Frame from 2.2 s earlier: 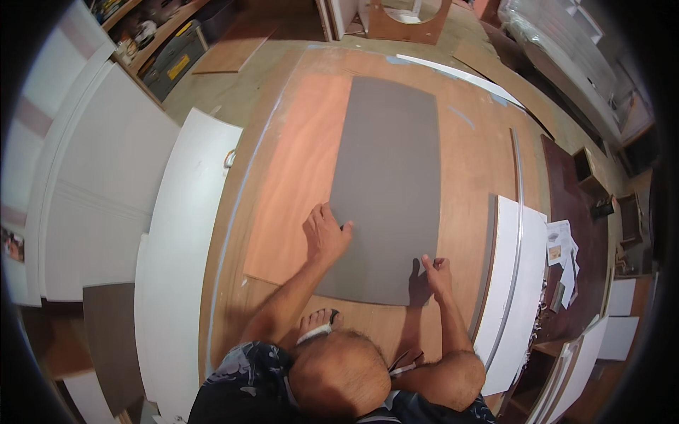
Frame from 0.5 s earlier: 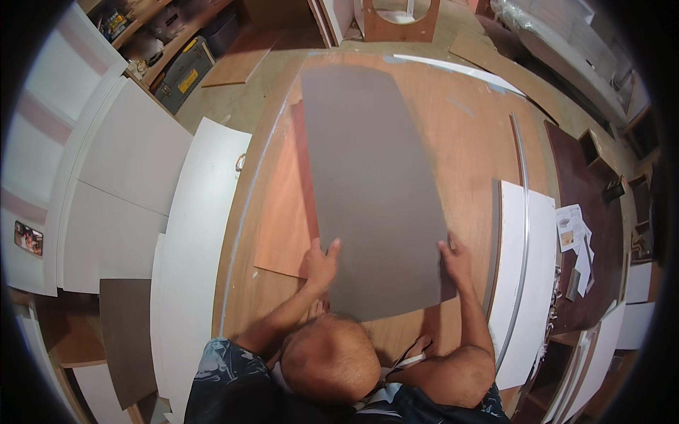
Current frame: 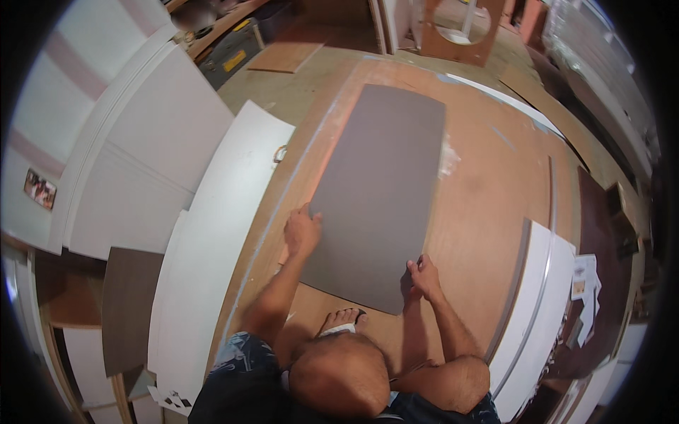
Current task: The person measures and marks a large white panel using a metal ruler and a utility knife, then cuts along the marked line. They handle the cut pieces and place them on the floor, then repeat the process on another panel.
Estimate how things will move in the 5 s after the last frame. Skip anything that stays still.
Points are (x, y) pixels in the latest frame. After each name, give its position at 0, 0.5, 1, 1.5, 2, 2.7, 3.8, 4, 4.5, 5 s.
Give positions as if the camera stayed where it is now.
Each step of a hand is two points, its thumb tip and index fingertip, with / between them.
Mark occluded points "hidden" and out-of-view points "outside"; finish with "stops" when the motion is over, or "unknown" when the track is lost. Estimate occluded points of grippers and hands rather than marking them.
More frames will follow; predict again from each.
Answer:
long metal ruler: (547, 267) (547, 267) (547, 267) (526, 347) (541, 407) outside stops
white-faced plywood panel: (536, 316) (536, 316) (536, 316) (536, 316) (536, 316) (520, 328) (545, 330) (535, 326) (503, 318) (487, 273)
left hand: (321, 217)/(305, 207) (313, 215)/(292, 209) (319, 204)/(299, 189) (482, 238)/(491, 226) (500, 325)/(505, 312) (478, 379)/(472, 373) (512, 374)/(497, 362) (550, 377)/(538, 330) (511, 352)/(517, 322) (463, 259)/(460, 242)
right hand: (413, 260)/(420, 261) (395, 253)/(404, 259) (449, 281)/(451, 285) (499, 378)/(506, 381) outside (523, 393)/(533, 397) (542, 408)/(551, 406) (508, 421)/(498, 417) (476, 416)/(463, 407) (495, 366)/(489, 368)

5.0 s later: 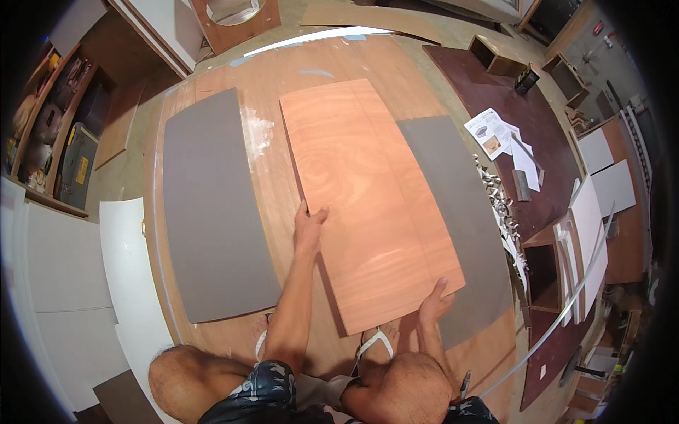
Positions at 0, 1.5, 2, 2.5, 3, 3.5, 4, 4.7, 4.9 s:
white-faced plywood panel: (366, 201) (336, 170) (336, 170) (336, 170) (334, 167) (309, 180) (309, 180) hidden hidden
gray laminate sheet: (467, 223) (467, 223) (467, 213) (501, 241) (517, 203) (412, 151) (347, 169) (340, 166) (342, 165)
left hand: (325, 209)/(315, 195) (417, 272)/(419, 235) (440, 268)/(439, 228) (436, 262)/(438, 228) (319, 207)/(290, 199) (271, 192)/(283, 194) (326, 230)/(300, 218) (321, 230)/(294, 215) (318, 230)/(292, 215)
right hand: (444, 277)/(443, 280) (487, 254)/(505, 250) (510, 245)/(517, 249) (546, 286)/(546, 291) (577, 242)/(579, 248) (504, 146)/(500, 141) (402, 178)/(411, 181) stops

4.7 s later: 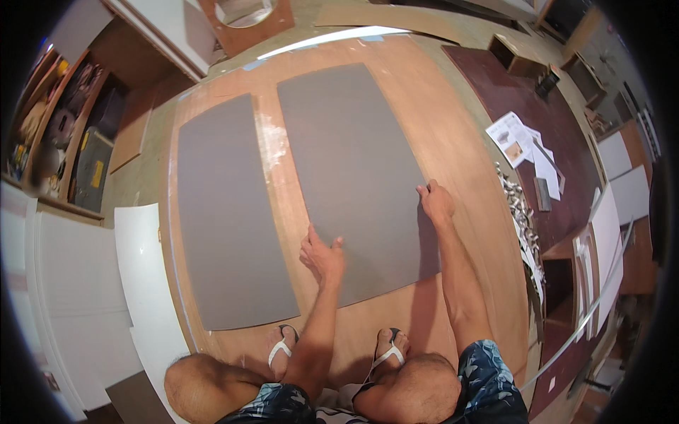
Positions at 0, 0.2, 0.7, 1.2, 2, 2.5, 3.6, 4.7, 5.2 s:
gray laminate sheet: (358, 180) (357, 184) (366, 180) (357, 149) stops
left hand: (337, 243)/(310, 227) (334, 243)/(308, 227) (322, 242)/(306, 235) (285, 270)/(265, 286) (648, 217)/(628, 200) (532, 105)/(517, 106) (617, 85)/(610, 83) unknown
right hand: (420, 189)/(430, 191) (419, 191)/(429, 196) (427, 198)/(436, 205) (425, 422)/(425, 420) outside (570, 383)/(563, 392) unknown

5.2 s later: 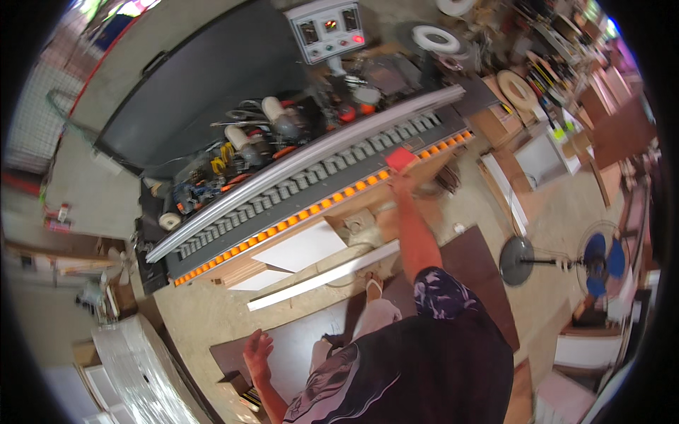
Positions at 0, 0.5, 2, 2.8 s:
red plastic glue spreader: (400, 160) (305, 290) outside outside
left hand: (266, 335)/(262, 328) (290, 352)/(282, 345) outside outside
right hand: (400, 164)/(402, 166) (327, 292)/(329, 293) outside outside

